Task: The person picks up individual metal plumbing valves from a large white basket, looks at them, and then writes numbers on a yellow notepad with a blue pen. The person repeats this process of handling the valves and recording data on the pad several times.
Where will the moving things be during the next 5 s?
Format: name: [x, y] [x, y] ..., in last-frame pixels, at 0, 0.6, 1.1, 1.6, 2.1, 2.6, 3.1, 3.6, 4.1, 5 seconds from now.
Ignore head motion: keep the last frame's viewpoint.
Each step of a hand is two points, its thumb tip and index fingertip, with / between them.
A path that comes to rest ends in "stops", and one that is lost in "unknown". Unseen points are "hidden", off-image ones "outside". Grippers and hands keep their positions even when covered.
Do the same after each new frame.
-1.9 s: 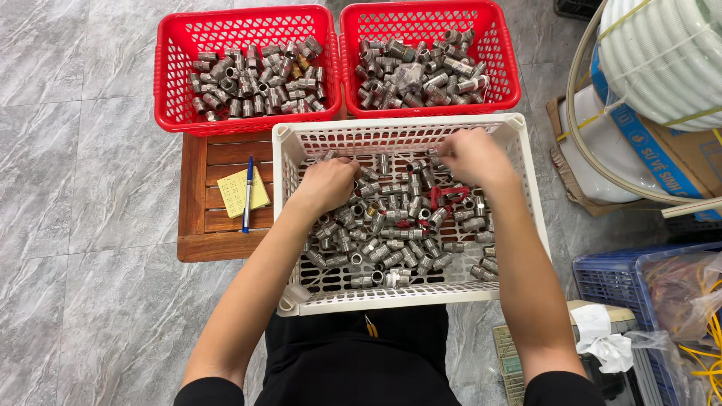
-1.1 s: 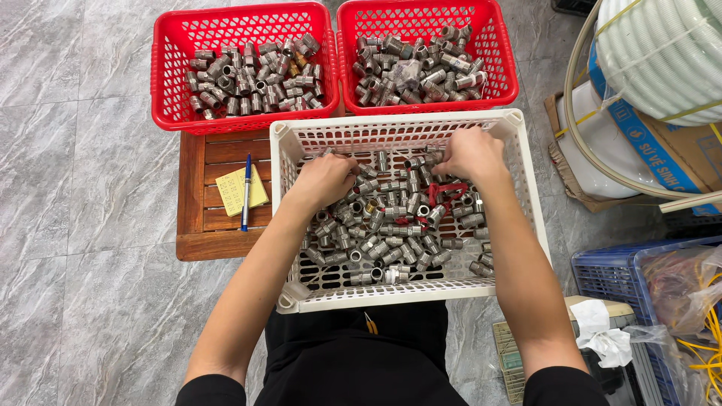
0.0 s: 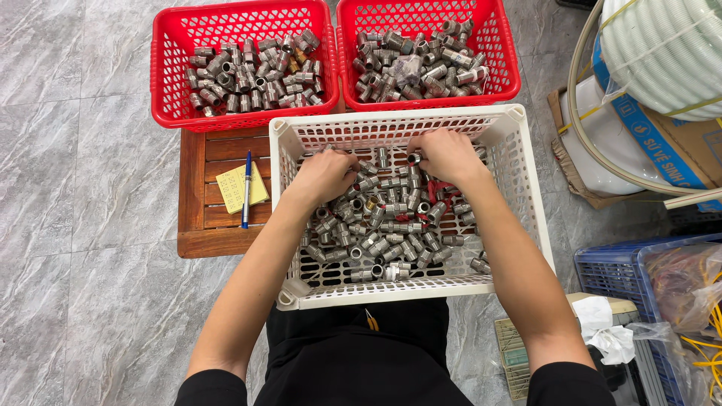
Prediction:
silver hexagonal valve fitting: [382, 158] [382, 158] [382, 158] [384, 153] [369, 133] [369, 131] [370, 121] [385, 134] [377, 124] [376, 134]
left hand: [353, 175]/[353, 175] [357, 167]/[357, 162] [357, 166]/[357, 163] [343, 165]/[355, 153] [368, 148]/[365, 125] [373, 138]/[369, 118] [366, 128]/[367, 105] [372, 138]/[383, 128] [370, 127]/[375, 104] [389, 157]/[378, 116]
right hand: [425, 164]/[412, 153] [426, 166]/[413, 153] [414, 175]/[410, 169] [380, 163]/[395, 159] [375, 147]/[377, 123] [373, 141]/[364, 118] [373, 135]/[371, 116] [375, 134]/[379, 120] [372, 133]/[383, 115] [372, 144]/[368, 139]

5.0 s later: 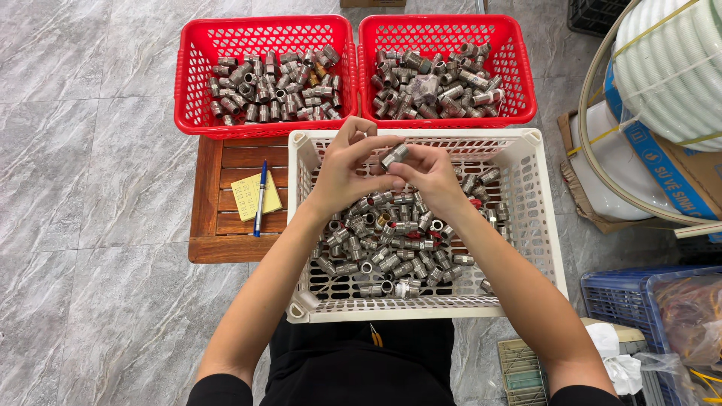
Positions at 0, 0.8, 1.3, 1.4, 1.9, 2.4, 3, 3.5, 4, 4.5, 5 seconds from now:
yellow notepad: [256, 195] [256, 195] [256, 195] [256, 195] [255, 192] [248, 193] [343, 166] [354, 163] stops
blue and silver pen: [261, 198] [261, 198] [261, 198] [261, 198] [263, 197] [252, 196] [348, 170] [414, 162] [411, 207] [400, 212] [401, 213]
left hand: [406, 179]/[397, 139] [274, 109]/[247, 91] [204, 126]/[191, 128] [222, 160]/[205, 168] [271, 202]/[243, 199] [262, 198]/[244, 198] [363, 179]/[347, 160] [343, 160]/[351, 156] [343, 167]/[355, 159] stops
right hand: [388, 164]/[384, 158] [386, 159]/[379, 154] [382, 163]/[375, 159] [381, 163]/[374, 160] [382, 168]/[375, 165] [380, 173]/[372, 169] [393, 161]/[376, 140] [415, 134]/[417, 124] [369, 190]/[378, 187] [364, 190]/[374, 196] [364, 192]/[375, 199]

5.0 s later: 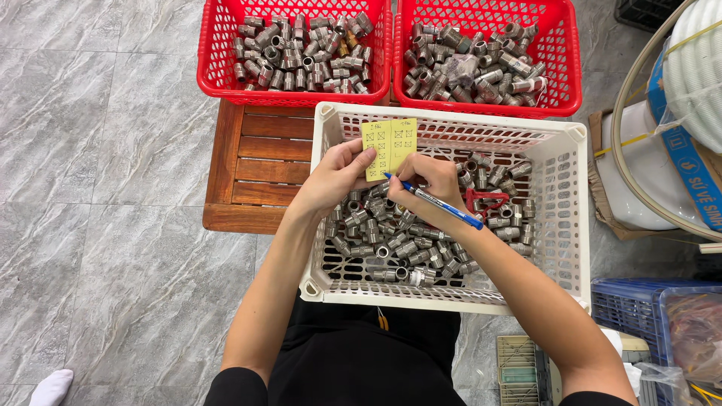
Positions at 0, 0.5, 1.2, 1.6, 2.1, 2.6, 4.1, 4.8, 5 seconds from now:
yellow notepad: [389, 149] [389, 149] [395, 159] [394, 160] [391, 156] [245, 142] [250, 179] stops
blue and silver pen: [434, 201] [445, 198] [387, 172] [385, 174] [386, 167] [245, 155] [250, 186] stops
left hand: [376, 148]/[387, 140] [376, 148]/[387, 142] [394, 165]/[397, 152] [393, 175]/[392, 151] [394, 169]/[389, 145] [249, 157]/[221, 132] [353, 175]/[367, 162] [365, 232]/[370, 201] [359, 232]/[374, 200]
right hand: [393, 175]/[404, 183] [401, 172]/[411, 177] [419, 152]/[413, 130] [416, 154]/[410, 129] [421, 147]/[417, 122] [441, 135]/[441, 111] [369, 252]/[353, 203] [419, 170]/[420, 158] [422, 165]/[425, 160]

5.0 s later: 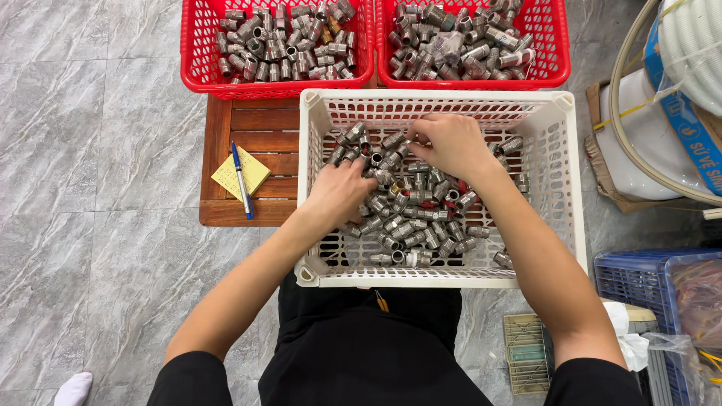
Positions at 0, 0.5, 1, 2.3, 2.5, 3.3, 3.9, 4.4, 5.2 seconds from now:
left hand: [356, 218]/[368, 185] [348, 195]/[363, 186] [352, 202]/[356, 200] [410, 129]/[405, 110] [416, 135]/[415, 112] [405, 123]/[413, 98] [392, 113]/[413, 101] [406, 130]/[406, 107] [409, 120]/[405, 95]
right hand: [413, 146]/[416, 141] [407, 150]/[411, 146] [403, 157]/[405, 151] [395, 127]/[413, 108] [399, 124]/[411, 106] [396, 131]/[408, 101] [401, 127]/[415, 104] [394, 131]/[411, 105] [413, 114]/[415, 96]

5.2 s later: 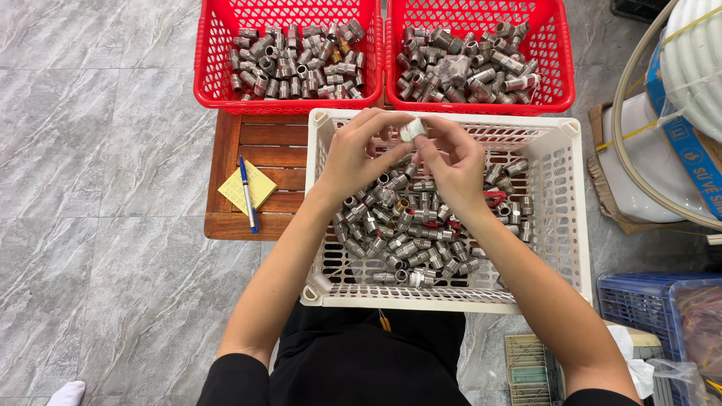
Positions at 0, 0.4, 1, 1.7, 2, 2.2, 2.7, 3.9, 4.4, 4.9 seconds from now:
yellow notepad: [247, 187] [247, 187] [247, 187] [246, 190] [246, 175] [239, 129] [454, 115] [417, 116] [421, 134] [432, 124]
blue and silver pen: [247, 194] [247, 194] [248, 195] [250, 197] [252, 183] [243, 140] [438, 131] [452, 174] [474, 160] [489, 139]
metal valve fitting with white tape: [412, 130] [345, 70] [340, 63] [335, 55] stops
left hand: [415, 146]/[412, 122] [347, 72]/[344, 86] [300, 38]/[295, 25] [257, 193]/[223, 182] [257, 176]/[229, 163] [251, 134]/[221, 113] [440, 132]/[436, 94] [401, 99]/[411, 106] [407, 93]/[421, 130] [427, 127]/[422, 138]
right hand: [419, 140]/[420, 122] [424, 136]/[423, 114] [426, 132]/[423, 118] [415, 144]/[408, 136] [413, 146]/[407, 138] [412, 144]/[406, 135] [462, 122]/[443, 88] [416, 156]/[421, 138] [442, 125]/[441, 125] [455, 103]/[454, 94]

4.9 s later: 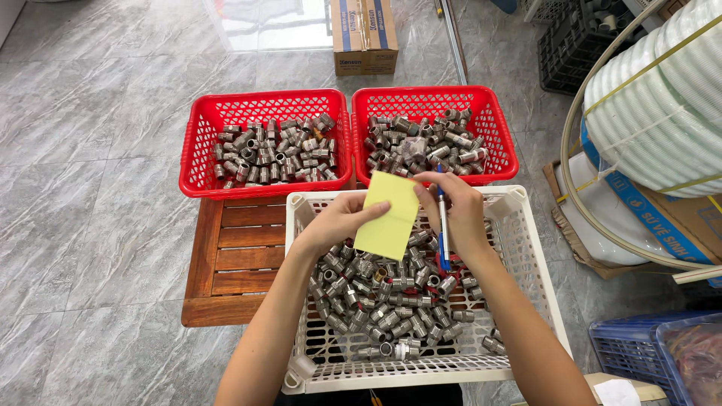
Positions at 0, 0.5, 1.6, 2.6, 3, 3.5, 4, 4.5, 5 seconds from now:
yellow notepad: [388, 217] [385, 204] [392, 202] [391, 208] [388, 217] [252, 232] [264, 258] [257, 258] [257, 258]
blue and silver pen: [442, 219] [437, 225] [416, 241] [394, 207] [382, 220] [252, 237] [262, 262] stops
left hand: [393, 206]/[391, 215] [379, 185]/[386, 199] [383, 188]/[400, 203] [388, 194]/[398, 206] [393, 220]/[388, 217] [223, 238]/[221, 220] [263, 256]/[251, 253] [242, 259]/[206, 251] [332, 228]/[336, 217]
right hand: [415, 184]/[413, 178] [404, 192]/[409, 182] [386, 221]/[399, 227] [412, 201]/[409, 175] [401, 203]/[392, 181] [401, 210]/[397, 205] [397, 241]/[393, 238] [395, 259]/[396, 253] [403, 250]/[403, 247]

